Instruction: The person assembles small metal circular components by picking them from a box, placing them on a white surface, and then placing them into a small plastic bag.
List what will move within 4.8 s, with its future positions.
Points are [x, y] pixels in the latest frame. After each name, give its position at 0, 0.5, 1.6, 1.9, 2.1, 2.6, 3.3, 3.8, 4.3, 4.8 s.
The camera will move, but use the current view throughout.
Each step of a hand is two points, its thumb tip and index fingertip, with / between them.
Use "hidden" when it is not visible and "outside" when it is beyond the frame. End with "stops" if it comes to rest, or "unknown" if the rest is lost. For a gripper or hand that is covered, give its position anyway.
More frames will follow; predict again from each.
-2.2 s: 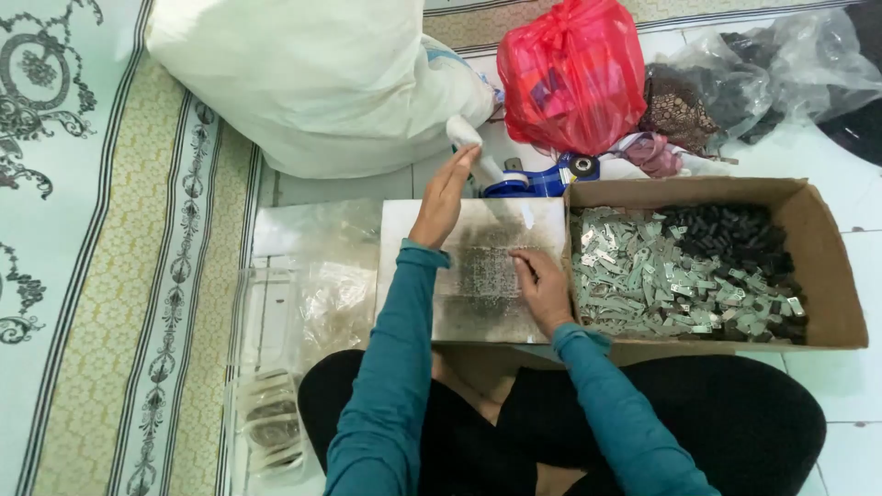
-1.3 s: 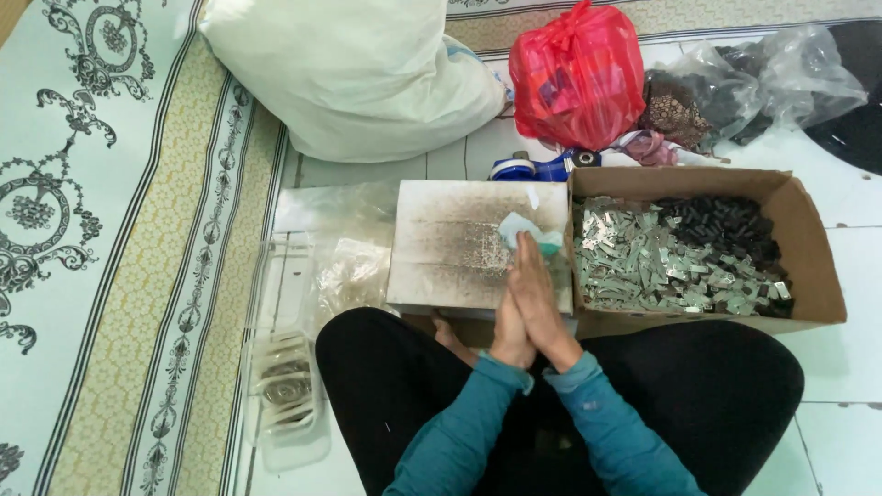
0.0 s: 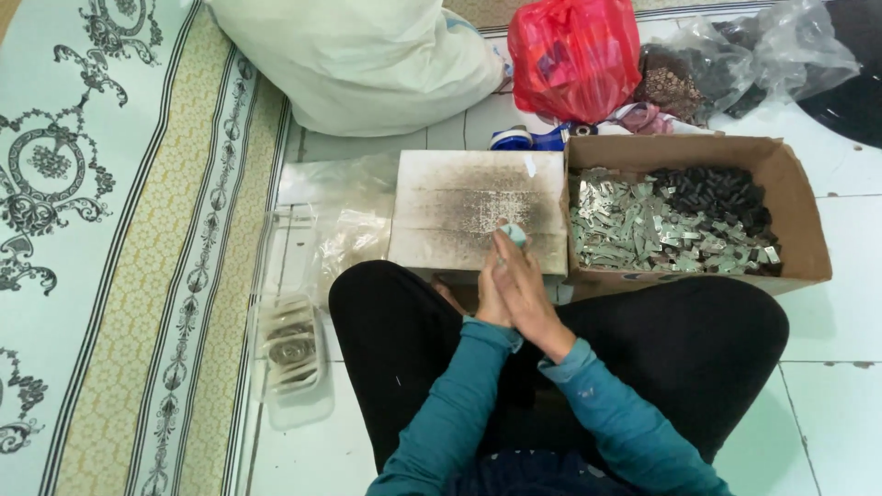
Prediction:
green and white cloth: [511, 240] [501, 249] [510, 201] [512, 188] [475, 160] [460, 114] [465, 120] stops
left hand: [527, 240]/[535, 236] [533, 258]/[549, 259] [501, 205]/[503, 194] [515, 188]/[518, 183] [472, 154]/[463, 153] [449, 109]/[447, 92] [591, 194]/[608, 178] [571, 256]/[572, 223] [572, 246]/[578, 222] [573, 244]/[573, 225]
right hand: [498, 266]/[493, 232] [510, 268]/[500, 237] [513, 224]/[507, 206] [514, 165]/[508, 149] [477, 162]/[474, 145] [479, 145]/[472, 139] [651, 190]/[655, 181] [615, 236]/[630, 231] [604, 233]/[625, 220] [610, 235]/[616, 233]

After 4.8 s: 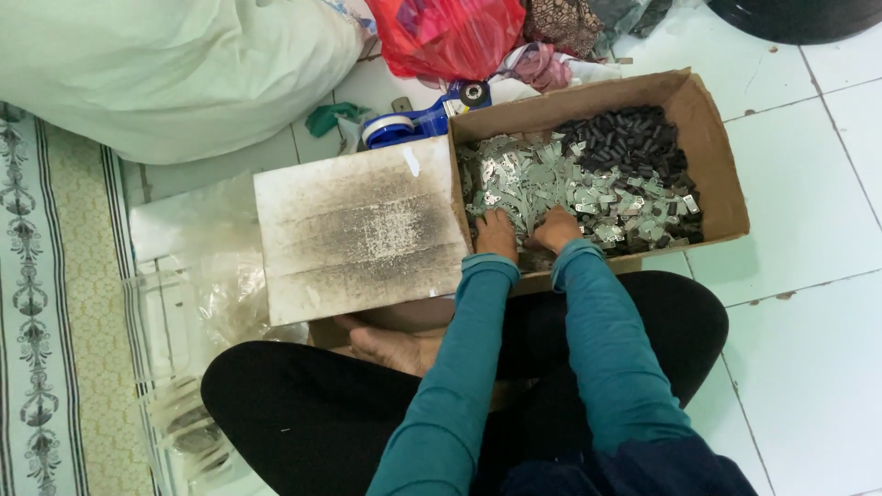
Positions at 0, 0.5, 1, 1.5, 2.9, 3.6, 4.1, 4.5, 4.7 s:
silver metal ring: hidden hidden hidden hidden [517, 201] [521, 211] stops
left hand: [503, 238]/[499, 217] [507, 241]/[505, 224] [525, 230]/[507, 195] [507, 227]/[491, 192] [497, 228]/[489, 183] [521, 218]/[513, 204] [524, 216]/[515, 206] [522, 218]/[519, 205] [513, 216]/[512, 206]
right hand: [538, 234]/[545, 225] [524, 245]/[521, 229] [521, 217]/[520, 198] [555, 206]/[555, 192] [518, 200]/[522, 197] [532, 211]/[531, 200] [532, 217]/[536, 208] [539, 218]/[549, 199] [536, 213]/[543, 198]

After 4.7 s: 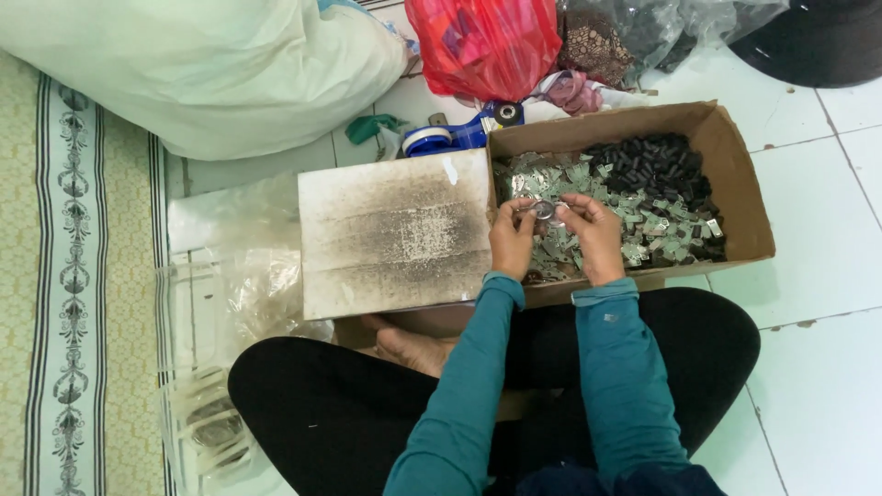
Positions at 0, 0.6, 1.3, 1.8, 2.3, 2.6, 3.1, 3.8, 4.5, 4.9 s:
silver metal ring: [544, 209] [452, 221] [437, 222] stops
silver metal ring: hidden hidden hidden hidden [515, 194] [447, 222] hidden hidden hidden hidden
silver metal ring: hidden hidden hidden hidden hidden hidden hidden hidden [460, 199] [444, 211]
left hand: [532, 211]/[531, 202] [448, 225]/[443, 217] [514, 204]/[512, 185] [543, 238]/[537, 208] [507, 226]/[509, 193] [443, 231]/[436, 211] [471, 211]/[473, 196] [524, 224]/[522, 230] [435, 220]/[435, 200] [431, 225]/[432, 205]
right hand: [554, 206]/[561, 194] [463, 217]/[473, 215] [532, 186]/[536, 182] [556, 217]/[559, 206] [523, 199]/[525, 193] [456, 222]/[458, 212] [493, 189]/[492, 180] [534, 205]/[525, 192] [468, 195]/[463, 186] [458, 200]/[452, 186]

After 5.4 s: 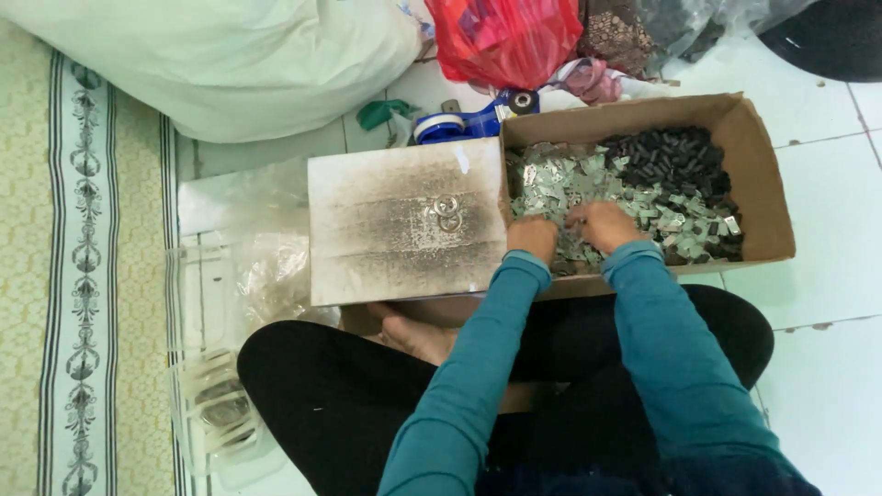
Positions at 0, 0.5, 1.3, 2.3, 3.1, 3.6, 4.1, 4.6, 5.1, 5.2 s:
silver metal ring: hidden hidden hidden [507, 213] [463, 201] [445, 203] [445, 203] hidden hidden hidden
silver metal ring: hidden hidden hidden hidden hidden hidden [535, 193] [445, 214] stops
left hand: [541, 237]/[543, 240] [541, 238]/[535, 222] [525, 239]/[517, 245] [501, 220]/[499, 201] [470, 211]/[475, 202] [529, 237]/[524, 232] [524, 221]/[524, 182] [426, 244]/[424, 216] [509, 217]/[518, 194] [529, 220]/[538, 201]
right hand: [575, 225]/[566, 225] [573, 225]/[551, 200] [545, 213]/[540, 201] [514, 217]/[512, 208] [509, 192]/[509, 187] [531, 225]/[528, 212] [538, 192]/[538, 186] [446, 215]/[449, 203] [523, 178]/[524, 172] [545, 185]/[546, 179]

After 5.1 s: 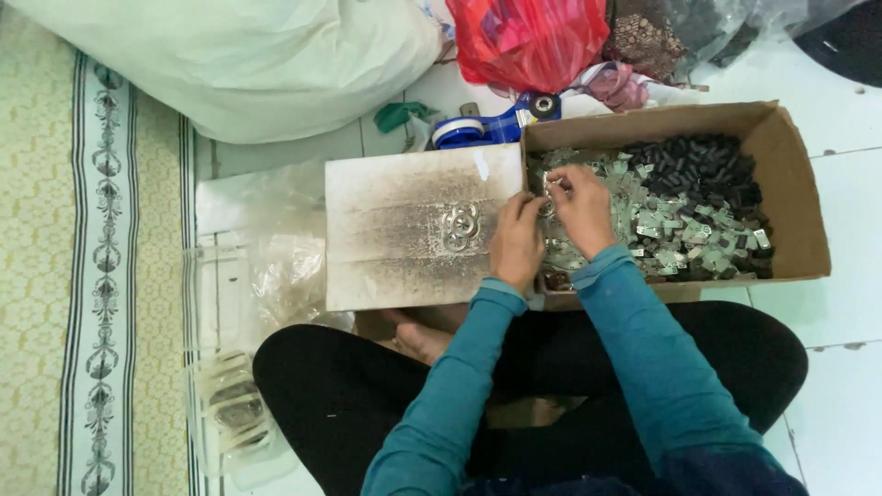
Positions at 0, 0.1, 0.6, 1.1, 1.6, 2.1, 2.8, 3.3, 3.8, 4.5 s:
silver metal ring: hidden hidden hidden [536, 202] [469, 237] [468, 237] [468, 237] [468, 237] [468, 237] hidden
silver metal ring: hidden hidden hidden hidden hidden hidden hidden hidden [538, 193] [470, 225]
left hand: [532, 225]/[542, 202] [551, 227]/[561, 208] [556, 233]/[554, 234] [524, 221]/[524, 195] [464, 248]/[457, 235] [553, 223]/[556, 217] [546, 224]/[546, 220] [540, 217]/[538, 202] [536, 222]/[525, 192] [464, 252]/[460, 229]
right hand: [548, 186]/[548, 180] [569, 193]/[570, 186] [572, 217]/[565, 213] [545, 199]/[548, 192] [475, 230]/[477, 219] [561, 206]/[557, 195] [550, 221]/[544, 205] [548, 208]/[546, 206] [552, 190]/[545, 182] [472, 218]/[468, 205]

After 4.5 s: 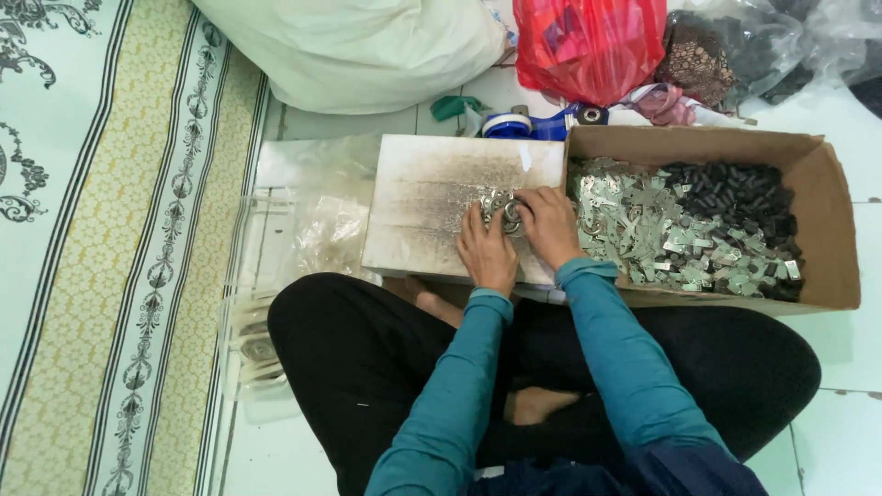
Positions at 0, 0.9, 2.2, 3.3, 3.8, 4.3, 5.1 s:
left hand: [503, 236]/[503, 214] [587, 233]/[585, 231] [497, 232]/[501, 215] [508, 230]/[508, 210] [503, 226]/[494, 205] [495, 223]/[491, 205] [509, 236]/[514, 220]
right hand: [516, 206]/[514, 194] [599, 222]/[601, 209] [533, 214]/[534, 199] [524, 229]/[526, 203] [528, 228]/[528, 205] [529, 225]/[531, 202] [533, 216]/[537, 195]

